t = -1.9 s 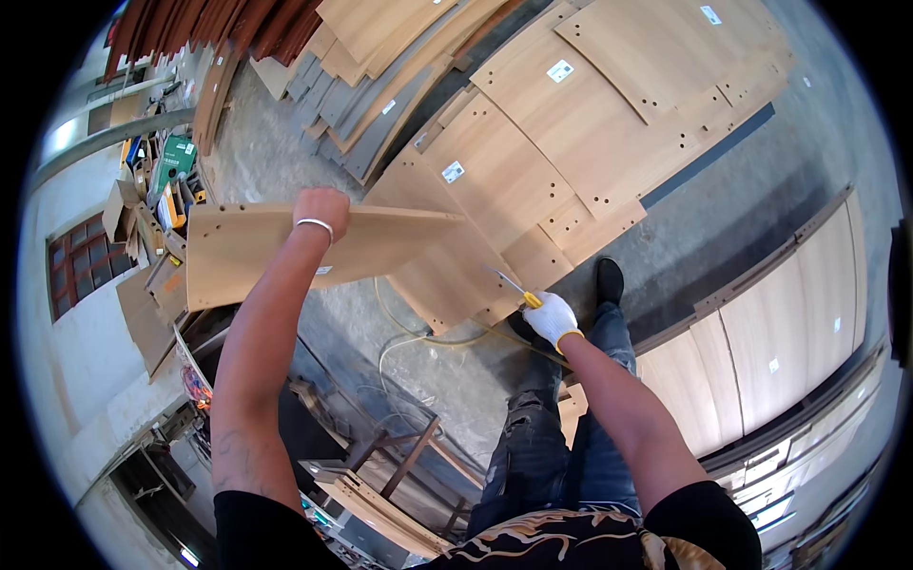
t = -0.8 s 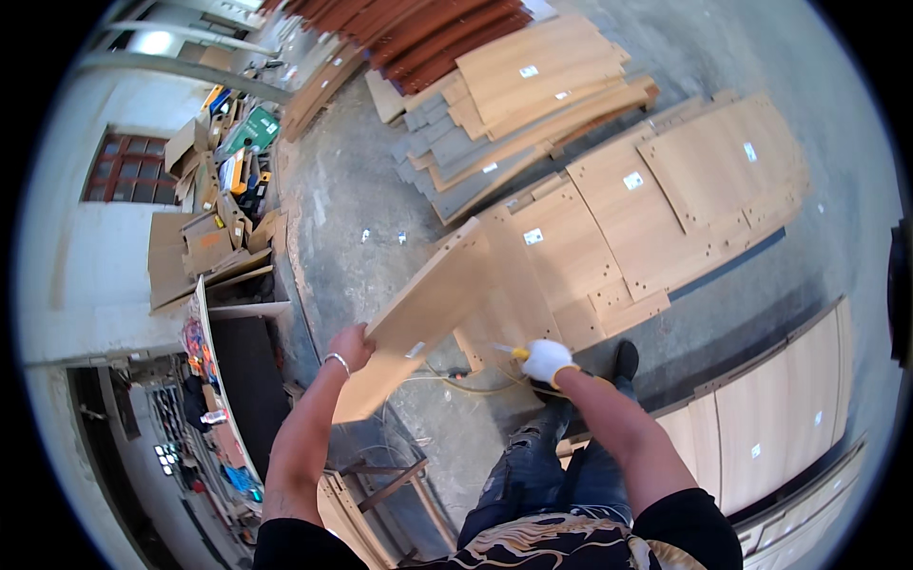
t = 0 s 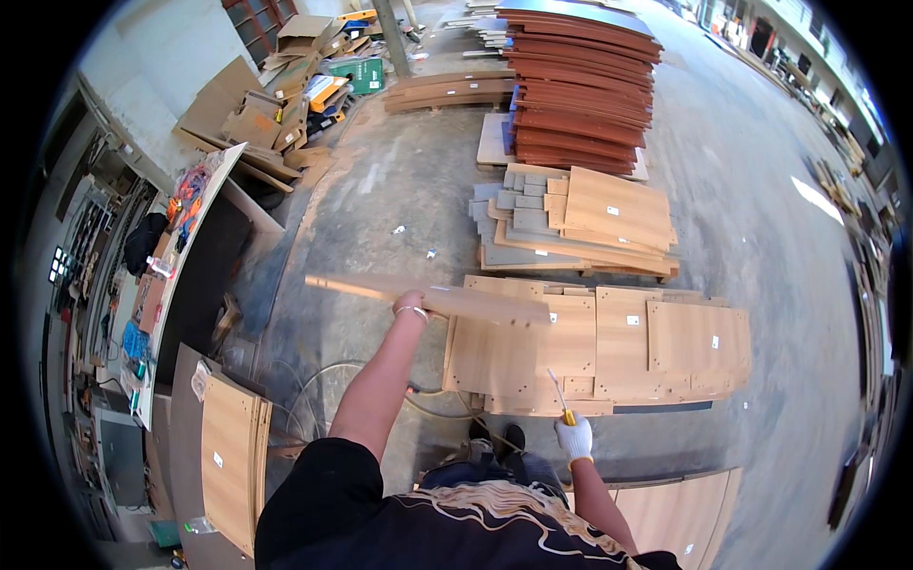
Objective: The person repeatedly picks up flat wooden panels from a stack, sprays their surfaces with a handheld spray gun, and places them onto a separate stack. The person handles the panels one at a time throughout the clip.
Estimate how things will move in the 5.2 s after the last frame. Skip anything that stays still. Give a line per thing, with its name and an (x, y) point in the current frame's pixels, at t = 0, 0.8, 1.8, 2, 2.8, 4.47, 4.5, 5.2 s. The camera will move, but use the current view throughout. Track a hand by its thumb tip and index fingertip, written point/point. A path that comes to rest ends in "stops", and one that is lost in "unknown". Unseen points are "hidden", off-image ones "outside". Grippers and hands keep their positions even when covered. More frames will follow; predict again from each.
light wooden panel with label: (435, 301) (317, 380) (224, 468) (204, 471) (231, 475) hidden hidden hidden
yellow air spray gun with hose: (568, 416) (584, 355) (587, 350) (494, 358) (383, 315) (503, 545) (464, 548) (516, 548)
left hand: (419, 289)/(417, 293) (313, 400)/(306, 397) (231, 485)/(233, 486) (201, 477)/(204, 477) (248, 486)/(251, 483) (428, 387)/(427, 385) (429, 390)/(427, 388) (406, 347)/(406, 349)
right hand: (559, 419)/(562, 422) (569, 353)/(572, 351) (573, 350)/(575, 354) (483, 365)/(487, 359) (373, 323)/(381, 323) (506, 548)/(503, 546) (485, 550)/(482, 548) (536, 551)/(531, 547)

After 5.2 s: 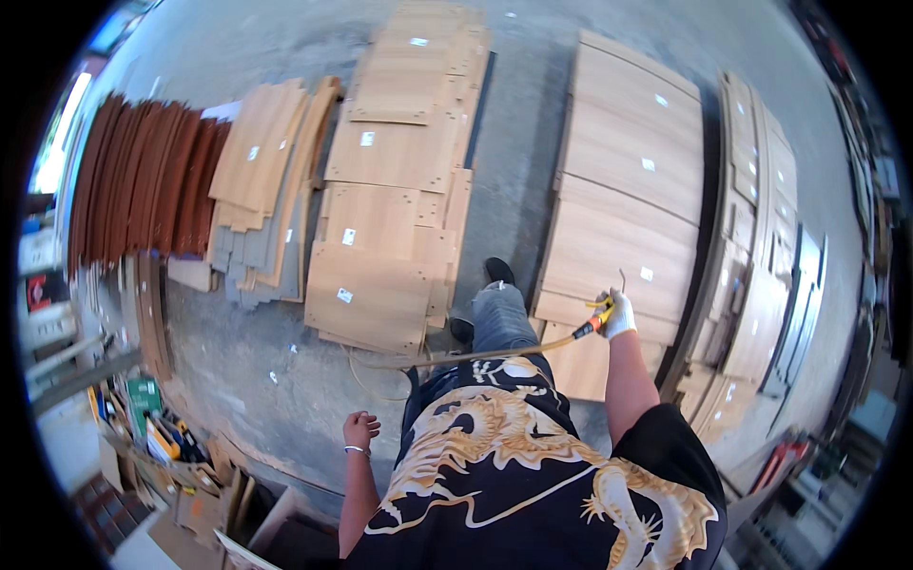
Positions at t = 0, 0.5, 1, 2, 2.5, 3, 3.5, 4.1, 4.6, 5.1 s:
light wooden panel with label: (401, 71) (401, 71) (401, 71) (413, 87) (420, 110) (422, 110) (384, 77) (368, 84) (397, 102) (390, 97)
yellow air spray gun with hose: (605, 308) (451, 275) (445, 172) (488, 142) (491, 125) (505, 145) (523, 158) (512, 175) (498, 181) (461, 155)
left hand: (363, 412)/(366, 410) (417, 387)/(419, 387) (446, 288)/(454, 304) (461, 174)/(442, 160) (467, 185)/(447, 170) (463, 124)/(439, 108) (370, 101)/(365, 98) (354, 114)/(347, 115) (388, 142)/(381, 140) (396, 142)/(388, 136)
right hand: (614, 285)/(606, 290) (436, 263)/(439, 269) (436, 174)/(431, 183) (477, 146)/(475, 151) (481, 129)/(481, 134) (496, 149)/(494, 152) (510, 161)/(507, 163) (500, 179)/(498, 181) (484, 185)/(483, 188) (447, 160)/(451, 166)

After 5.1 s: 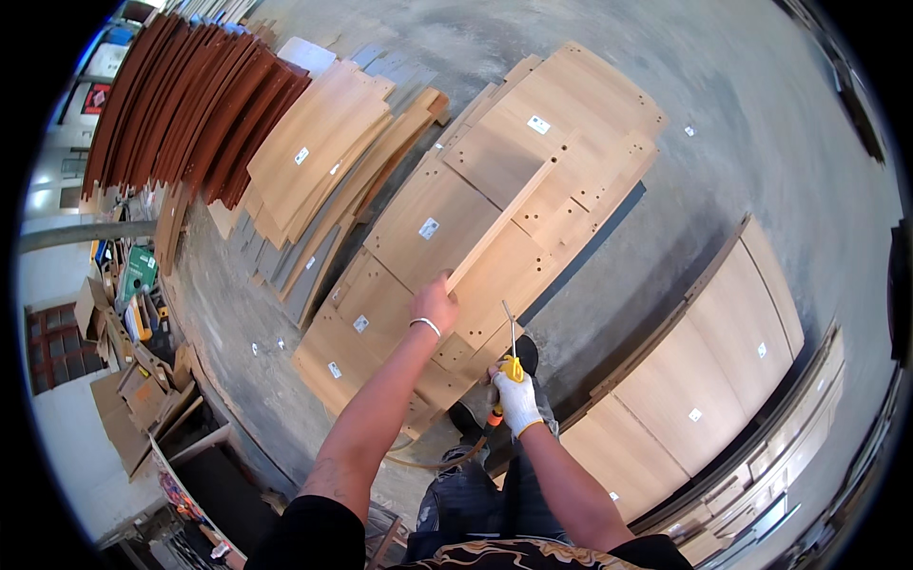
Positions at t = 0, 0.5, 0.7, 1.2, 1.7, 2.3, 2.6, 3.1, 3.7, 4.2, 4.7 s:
light wooden panel with label: (478, 235) (482, 269) (489, 279) (508, 290) (533, 310) (447, 281) (447, 251) (498, 258) (447, 239) (460, 249) (441, 262)
yellow air spray gun with hose: (512, 369) (559, 313) (555, 304) (559, 349) (584, 357) (542, 359) (533, 406) (525, 393) (478, 386) (516, 368) (495, 376)
left hand: (453, 295)/(451, 275) (451, 344)/(443, 320) (477, 358)/(466, 331) (493, 368)/(490, 351) (482, 298)/(470, 298) (393, 307)/(399, 291) (404, 309)/(402, 286) (458, 331)/(454, 304) (412, 302)/(400, 293) (429, 309)/(423, 297) (403, 323)/(395, 310)
right hand: (493, 367)/(493, 374) (542, 307)/(537, 316) (532, 298)/(536, 300) (535, 348)/(540, 344) (557, 368)/(569, 354) (524, 369)/(523, 353) (515, 414)/(515, 401) (507, 400)/(507, 389) (465, 392)/(463, 399) (499, 371)/(496, 371) (479, 382)/(478, 383)

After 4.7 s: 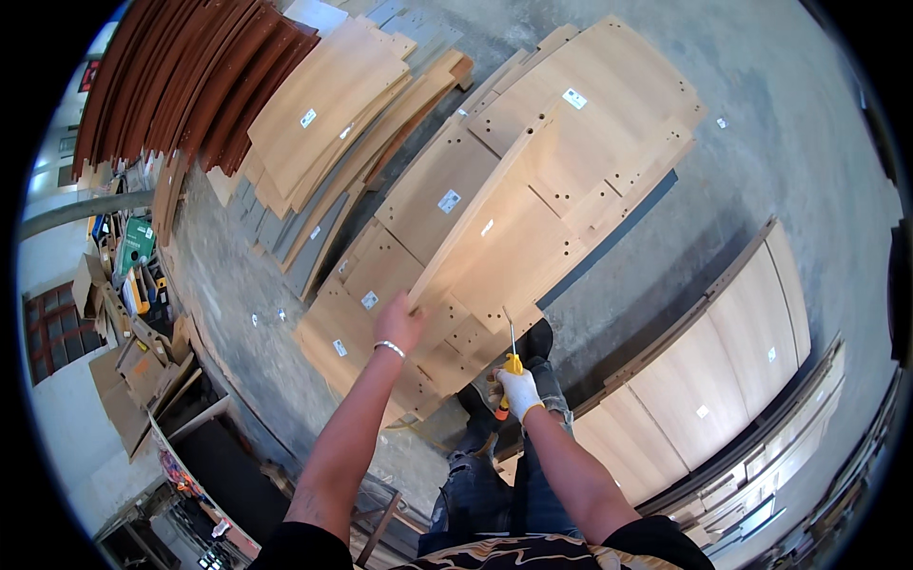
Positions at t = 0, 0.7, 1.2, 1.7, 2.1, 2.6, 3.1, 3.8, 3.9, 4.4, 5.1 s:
light wooden panel with label: (464, 242) (319, 277) (315, 239) (334, 291) (321, 314) (333, 344) (334, 335) (326, 318) (326, 317) (330, 321) (278, 239)
yellow air spray gun with hose: (514, 365) (513, 368) (512, 352) (504, 344) (456, 348) (464, 355) (456, 305) (450, 295) (442, 261) (448, 308) (550, 360)
left hand: (419, 308)/(411, 293) (317, 261)/(317, 256) (442, 185)/(438, 184) (371, 219)/(359, 214) (335, 252)/(327, 241) (326, 320)/(317, 302) (327, 303)/(320, 285) (331, 271)/(325, 257) (327, 267)/(321, 252) (335, 273)/(324, 253) (262, 320)/(252, 301)
right hand: (497, 371)/(495, 371) (495, 375)/(491, 376) (498, 357)/(495, 359) (491, 355)/(488, 360) (448, 363)/(449, 368) (461, 371)/(461, 380) (453, 320)/(451, 329) (436, 303)/(438, 311) (426, 273)/(430, 283) (437, 320)/(438, 328) (533, 363)/(530, 367)

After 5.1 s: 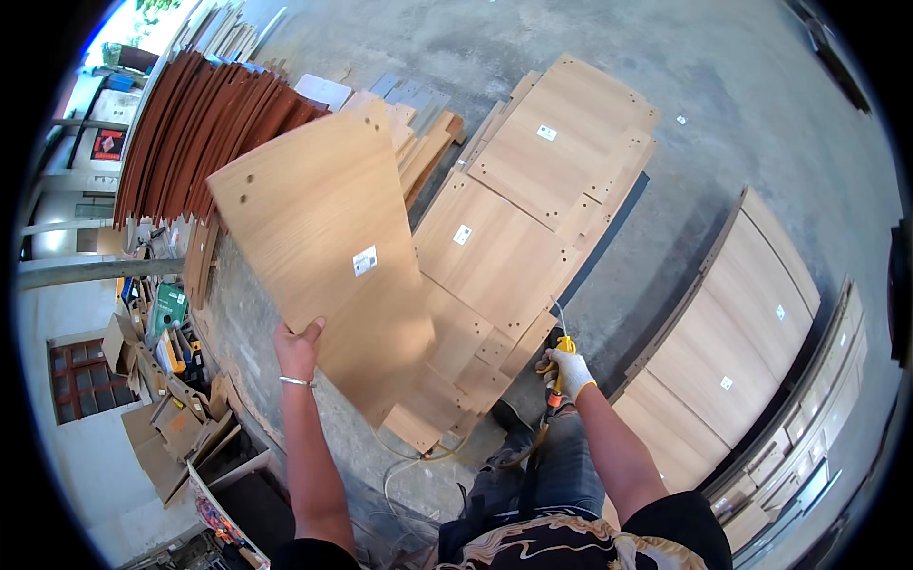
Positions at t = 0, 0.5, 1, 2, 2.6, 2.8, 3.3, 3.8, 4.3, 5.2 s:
light wooden panel with label: (335, 256) (355, 260) (339, 247) (299, 272) outside outside outside outside outside outside
yellow air spray gun with hose: (564, 346) (502, 351) (462, 335) (489, 367) (442, 366) (432, 390) (395, 428) (416, 454) (480, 462) (575, 370)
left hand: (322, 319)/(313, 305) (361, 331)/(349, 319) (356, 306)/(345, 295) (410, 272)/(402, 260) (319, 517)/(312, 514) outside outside outside outside (440, 542)/(448, 539)
right hand: (549, 351)/(547, 356) (492, 362)/(490, 370) (454, 346)/(457, 353) (478, 377)/(477, 383) (422, 364)/(429, 375) (412, 386)/(417, 394) (383, 428)/(386, 431) (403, 453)/(406, 450) (460, 458)/(462, 458) (556, 370)/(550, 375)

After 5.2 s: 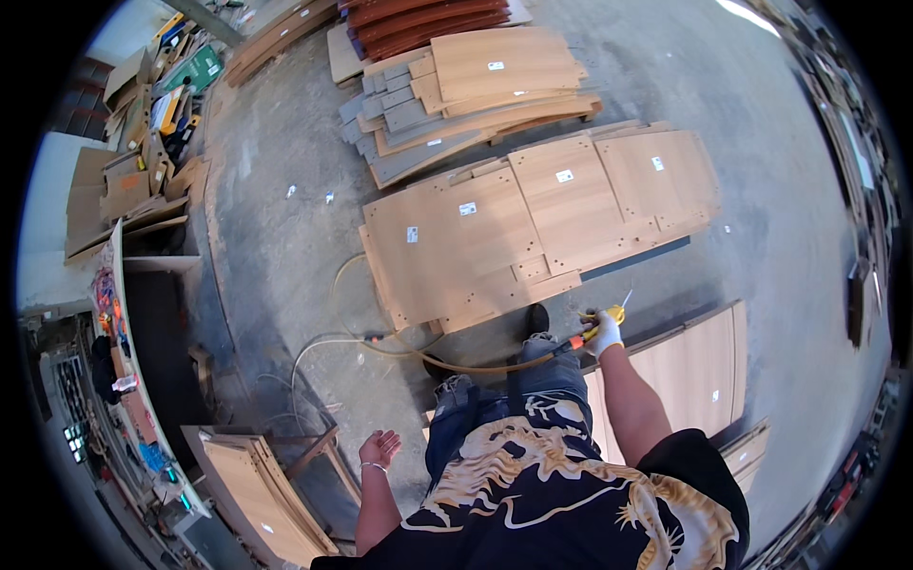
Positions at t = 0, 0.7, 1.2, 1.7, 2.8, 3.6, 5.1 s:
light wooden panel with label: (421, 259) (420, 258) (422, 281) (395, 265) (423, 239) (389, 213) (394, 228)
yellow air spray gun with hose: (612, 316) (473, 331) (458, 360) (465, 353) (453, 338) (463, 340) (454, 337)
left hand: (374, 431)/(382, 431) (396, 322)/(392, 326) (418, 325)/(416, 326) (384, 287)/(383, 286) (399, 272)/(395, 267) (357, 264)/(344, 254) (353, 267)/(345, 260)
right hand: (597, 309)/(590, 311) (455, 336)/(452, 340) (446, 361)/(442, 363) (450, 355)/(447, 356) (440, 344)/(440, 350) stops

